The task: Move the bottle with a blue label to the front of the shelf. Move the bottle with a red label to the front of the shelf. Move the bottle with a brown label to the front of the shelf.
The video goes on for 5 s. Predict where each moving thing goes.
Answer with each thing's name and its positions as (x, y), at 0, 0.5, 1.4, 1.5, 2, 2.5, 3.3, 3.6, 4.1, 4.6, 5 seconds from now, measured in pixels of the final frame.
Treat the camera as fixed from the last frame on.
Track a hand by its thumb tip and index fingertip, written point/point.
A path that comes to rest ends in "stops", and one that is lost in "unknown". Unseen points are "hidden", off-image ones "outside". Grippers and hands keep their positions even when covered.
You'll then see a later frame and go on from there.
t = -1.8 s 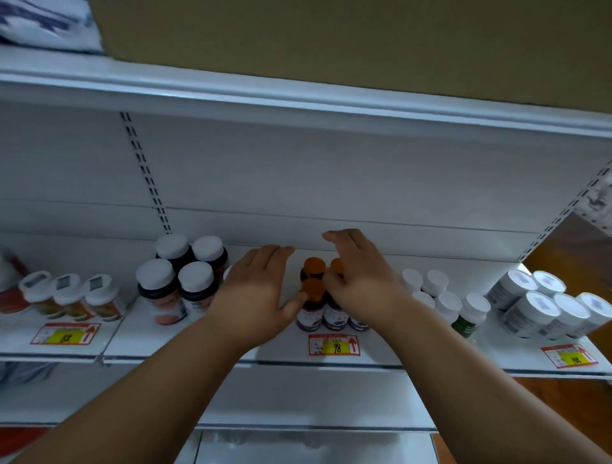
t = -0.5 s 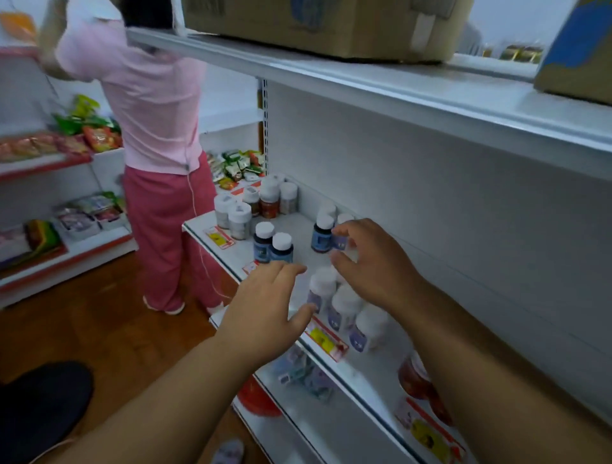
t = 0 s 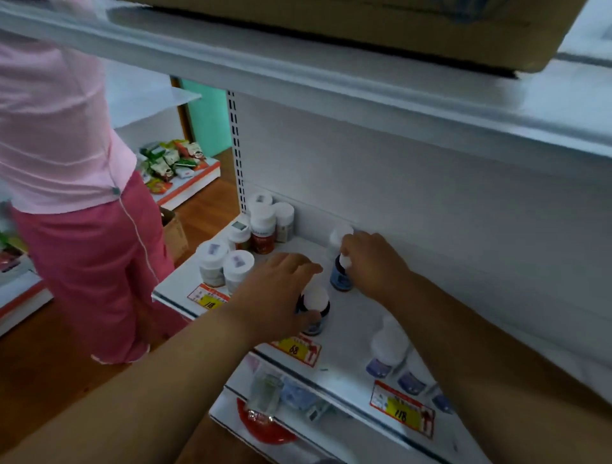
dark bottle with blue label: (341, 273) (336, 321) (343, 319) stops
white bottle with purple label: (366, 255) (366, 255) (363, 257) (364, 257) (439, 329) (430, 328) (417, 326) stops
white bottle with purple label: (339, 238) (339, 238) (339, 238) (339, 238) (339, 238) (339, 238) (363, 247) (491, 327) hidden hidden hidden
left hand: (321, 313)/(322, 265) (320, 322)/(320, 290) (330, 285)/(332, 258) (332, 276)/(336, 255) (410, 350)/(423, 300) (413, 332)/(410, 289) (343, 289)/(353, 264) (436, 355)/(450, 311) (448, 399)/(456, 317) (449, 398)/(451, 325) (444, 348)/(431, 275)
right hand: (355, 261)/(349, 249) (337, 313)/(344, 297) (365, 249)/(373, 237) (369, 246)/(380, 228) (438, 322)/(448, 307) (416, 305)/(431, 298) (379, 242)/(382, 231) (498, 322)/(510, 303) (463, 339)/(463, 329) (459, 341)/(458, 347) (442, 299)/(443, 291)

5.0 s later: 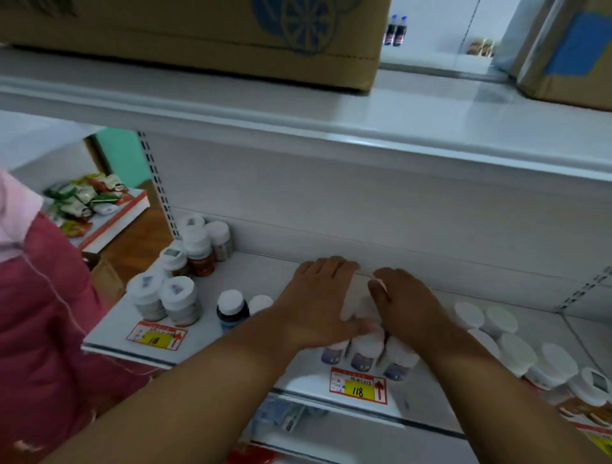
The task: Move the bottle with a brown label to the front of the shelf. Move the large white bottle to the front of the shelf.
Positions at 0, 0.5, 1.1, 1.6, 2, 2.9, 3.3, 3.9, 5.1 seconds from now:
white bottle with red label: (198, 252) (196, 254) (226, 246) (241, 246) (407, 328) (541, 322) (522, 328) (528, 330) (528, 330)
left hand: (375, 321)/(357, 261) (157, 239)/(162, 224) (182, 257)/(197, 243) (210, 240)/(230, 226) (386, 341)/(394, 326) (558, 380)/(516, 293) (540, 376)/(508, 297) (543, 353)/(496, 279) (141, 273)/(136, 248)
right hand: (371, 279)/(372, 273) (185, 240)/(181, 219) (220, 223)/(231, 225) (245, 206)/(244, 196) (439, 295)/(435, 283) (552, 316)/(562, 300) (524, 328)/(530, 318) (528, 293)/(523, 294) (165, 249)/(160, 233)

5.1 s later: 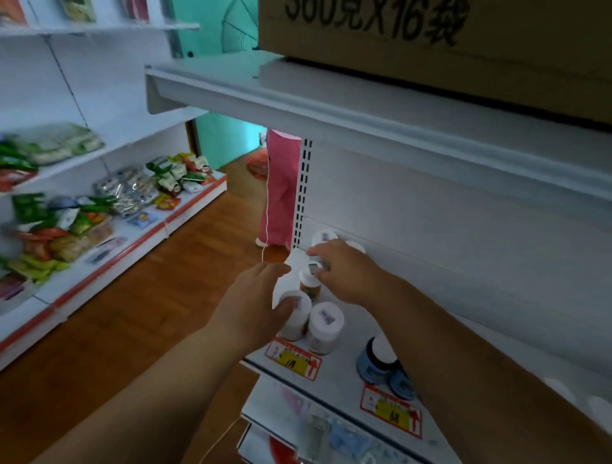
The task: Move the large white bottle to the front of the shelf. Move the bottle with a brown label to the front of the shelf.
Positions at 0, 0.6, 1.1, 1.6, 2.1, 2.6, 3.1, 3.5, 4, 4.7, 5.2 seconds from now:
small white bottle with orange-brown label: (312, 278) (361, 276) (510, 391) outside outside outside outside outside outside stops
large white bottle with plain lid: (355, 249) (355, 249) (355, 249) (355, 249) (355, 249) (355, 249) (355, 249) (355, 249) (355, 249) (355, 249) (346, 263)
left hand: (297, 293)/(292, 264) (315, 266)/(322, 247) (489, 442)/(501, 382) unknown
right hand: (313, 267)/(305, 248) (366, 265)/(371, 258) (569, 374)/(569, 363) unknown

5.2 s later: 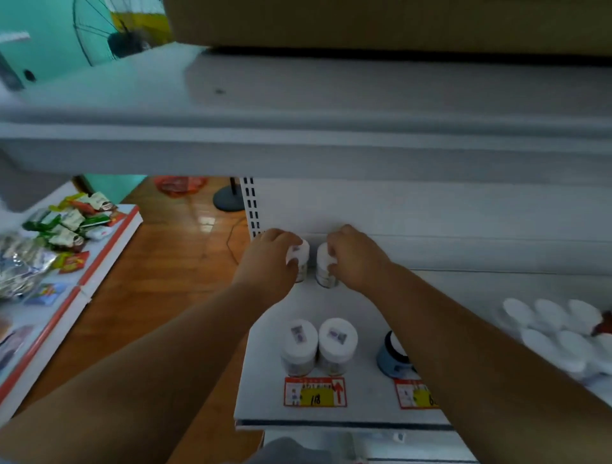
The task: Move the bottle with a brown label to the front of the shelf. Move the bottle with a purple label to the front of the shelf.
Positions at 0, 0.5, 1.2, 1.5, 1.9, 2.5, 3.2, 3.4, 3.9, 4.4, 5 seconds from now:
large white bottle with plain lid: (326, 265) (315, 268) (302, 289) (300, 304) (299, 303) (299, 303) (299, 303) (299, 303) hidden hidden hidden
large white bottle with sticker on lid: (299, 260) (299, 260) (299, 260) (299, 260) (292, 257) (331, 301) (328, 301) (328, 301) hidden hidden hidden
left hand: (293, 258)/(298, 240) (305, 273)/(302, 251) (290, 297)/(297, 276) (283, 302)/(293, 287) (309, 307)/(302, 276) (342, 351)/(323, 281) (454, 340)/(438, 279) outside outside outside outside
right hand: (332, 267)/(333, 251) (304, 239)/(313, 237) (299, 292)/(301, 270) (306, 276)/(307, 280) (288, 262)/(296, 250) (325, 292)/(331, 277) (488, 277)/(491, 256) outside outside outside outside

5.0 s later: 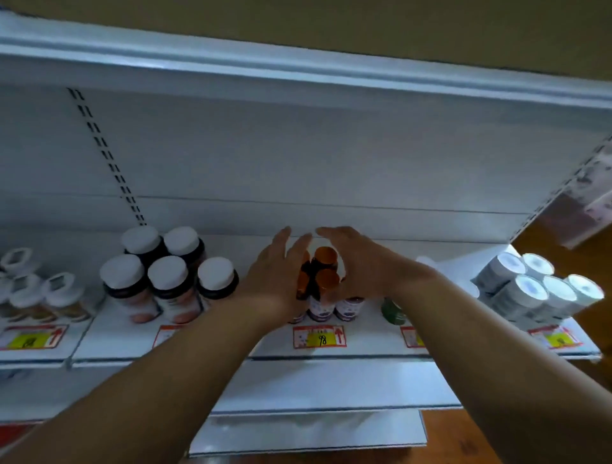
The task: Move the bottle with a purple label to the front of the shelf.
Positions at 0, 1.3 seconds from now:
left hand: (309, 299)/(308, 229) (323, 321)/(309, 261)
right hand: (322, 300)/(318, 226) (351, 298)/(346, 266)

